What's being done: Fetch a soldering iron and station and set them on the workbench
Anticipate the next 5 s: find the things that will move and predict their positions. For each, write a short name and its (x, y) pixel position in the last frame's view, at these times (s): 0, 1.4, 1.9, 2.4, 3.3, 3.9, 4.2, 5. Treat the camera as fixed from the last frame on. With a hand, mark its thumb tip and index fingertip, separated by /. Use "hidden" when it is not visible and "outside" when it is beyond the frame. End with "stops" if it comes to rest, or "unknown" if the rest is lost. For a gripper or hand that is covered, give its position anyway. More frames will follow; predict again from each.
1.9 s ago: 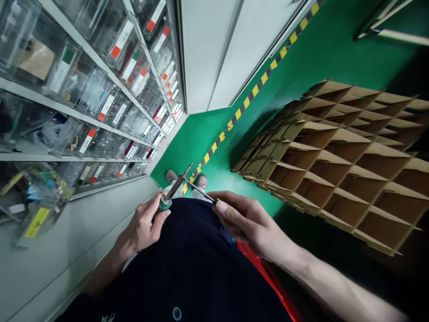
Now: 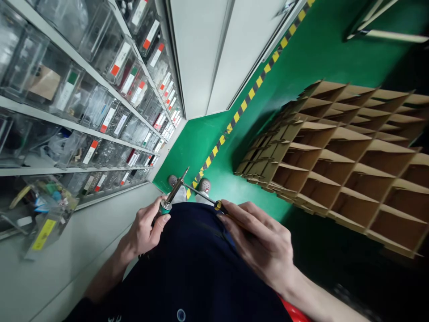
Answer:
green-handled soldering iron: (165, 207) (161, 205) (159, 203) (151, 199) (152, 215) (157, 225) (159, 230) (156, 235)
yellow and black screwdriver: (219, 207) (214, 210) (218, 217) (213, 191) (212, 200) (220, 224) stops
pointed metal soldering tip: (186, 173) (178, 168) (173, 166) (164, 154) (169, 168) (181, 182) (182, 184) (178, 189)
left hand: (165, 214)/(170, 193) (164, 211)/(168, 201) (161, 208)/(164, 197) (144, 196)/(163, 197) (147, 220)/(166, 217) (151, 233)/(169, 224) (155, 235)/(174, 229) (150, 240)/(173, 235)
right hand: (223, 213)/(218, 203) (220, 222)/(220, 223) (223, 229)/(226, 226) (225, 198)/(216, 189) (224, 206)/(214, 197) (222, 218)/(210, 225) (224, 221)/(210, 229) (214, 231)/(205, 220)

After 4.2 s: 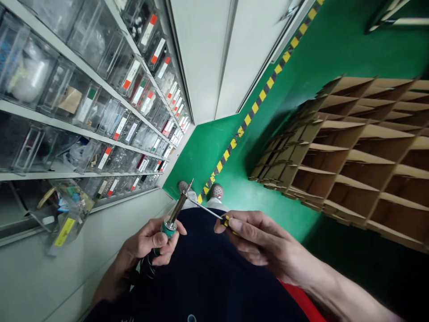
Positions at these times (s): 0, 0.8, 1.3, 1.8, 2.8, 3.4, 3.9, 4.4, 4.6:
green-handled soldering iron: (169, 229) (166, 234) (168, 234) (164, 228) (156, 218) (155, 220) (156, 220) (159, 222) (157, 218)
yellow and black screwdriver: (227, 221) (227, 223) (220, 218) (223, 217) (214, 206) (213, 205) (211, 205) (211, 207) (212, 198)
pointed metal soldering tip: (190, 185) (186, 190) (190, 191) (187, 185) (176, 176) (174, 178) (175, 176) (176, 177) (172, 175)
left hand: (164, 234)/(183, 229) (160, 239)/(182, 235) (163, 240)/(183, 236) (160, 235)/(181, 229) (154, 226)/(170, 221) (153, 227)/(167, 223) (154, 226)/(169, 221) stops
right hand: (230, 217)/(218, 228) (222, 229)/(213, 219) (221, 222)/(212, 215) (224, 221)/(211, 216) (224, 212)/(215, 203) (215, 214)/(218, 205) (214, 213)/(213, 204) (210, 213)/(202, 198) (214, 205)/(209, 195)

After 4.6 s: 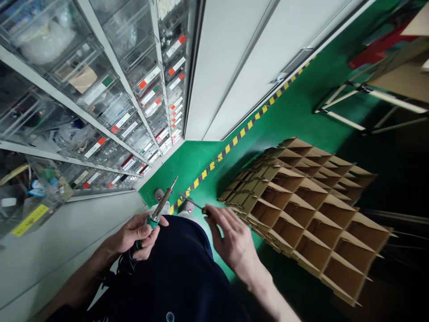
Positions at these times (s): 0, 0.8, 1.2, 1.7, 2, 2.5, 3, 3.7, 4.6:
green-handled soldering iron: (152, 221) (160, 244) (152, 223) (76, 204) (20, 223) (1, 223) outside (17, 243) (20, 243)
yellow and black screwdriver: (205, 211) (234, 194) (231, 158) (78, 133) outside (4, 170) (36, 183) (20, 172) (36, 180)
pointed metal soldering tip: (174, 182) (199, 197) (195, 162) (73, 150) outside outside (17, 218) (32, 217) (36, 218)
left hand: (148, 226)/(165, 224) (164, 242)/(180, 252) (146, 227)/(162, 226) (58, 218)/(97, 200) (27, 214)/(30, 221) (16, 207)/(9, 205) (18, 230)/(5, 224) (31, 230)/(22, 222) (34, 231)/(24, 223)
right hand: (205, 218)/(202, 209) (223, 181)/(215, 188) (201, 148)/(200, 152) (61, 140)/(77, 142) outside/(1, 160) outside (30, 177)/(29, 185) (16, 169)/(20, 172) (30, 175)/(30, 174)

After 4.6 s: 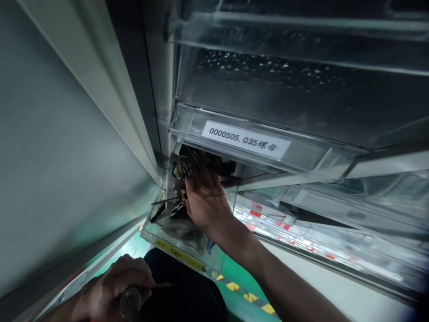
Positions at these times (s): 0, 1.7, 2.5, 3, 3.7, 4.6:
green-handled soldering iron: (131, 302) (128, 313) (134, 300) (117, 273) (124, 284) (128, 288)
yellow and black screwdriver: (184, 198) (193, 163) (210, 240) (289, 261) outside outside
pointed metal soldering tip: (162, 285) (161, 300) (162, 292) (150, 260) (163, 276) (161, 292)
spare metal soldering tip: hidden hidden hidden (226, 209) (235, 293) (236, 297)
left hand: (143, 286)/(153, 282) (142, 301)/(152, 301) (148, 293)/(156, 284) (136, 274)/(138, 272) (154, 306)/(150, 286) (158, 318)/(153, 292)
right hand: (188, 189)/(185, 180) (192, 172)/(192, 164) (214, 207)/(203, 195) (224, 217)/(214, 217) (236, 311)/(231, 294) outside/(231, 301)

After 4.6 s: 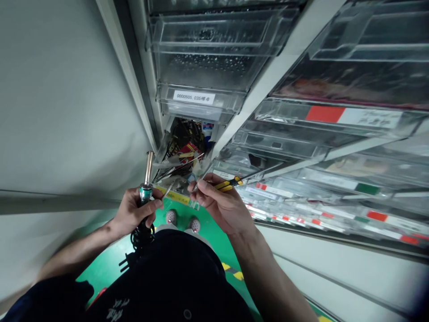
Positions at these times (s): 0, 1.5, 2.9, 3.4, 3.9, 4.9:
green-handled soldering iron: (145, 192) (173, 159) (165, 209) (143, 201) (144, 214) (153, 228)
yellow and black screwdriver: (233, 182) (266, 199) (236, 213) (184, 150) (188, 146) (183, 149)
pointed metal soldering tip: (166, 194) hidden (185, 210) (160, 192) (164, 202) (174, 218)
spare metal soldering tip: (202, 174) (227, 180) hidden hidden hidden hidden
left hand: (164, 199)/(161, 200) (175, 157)/(172, 166) (175, 211)/(172, 223) (155, 195)/(155, 201) (156, 209)/(157, 207) (161, 222)/(165, 217)
right hand: (198, 179)/(203, 184) (228, 181)/(225, 190) (198, 194)/(188, 195) (192, 146)/(188, 138) (191, 144)/(187, 145) (183, 150)/(177, 142)

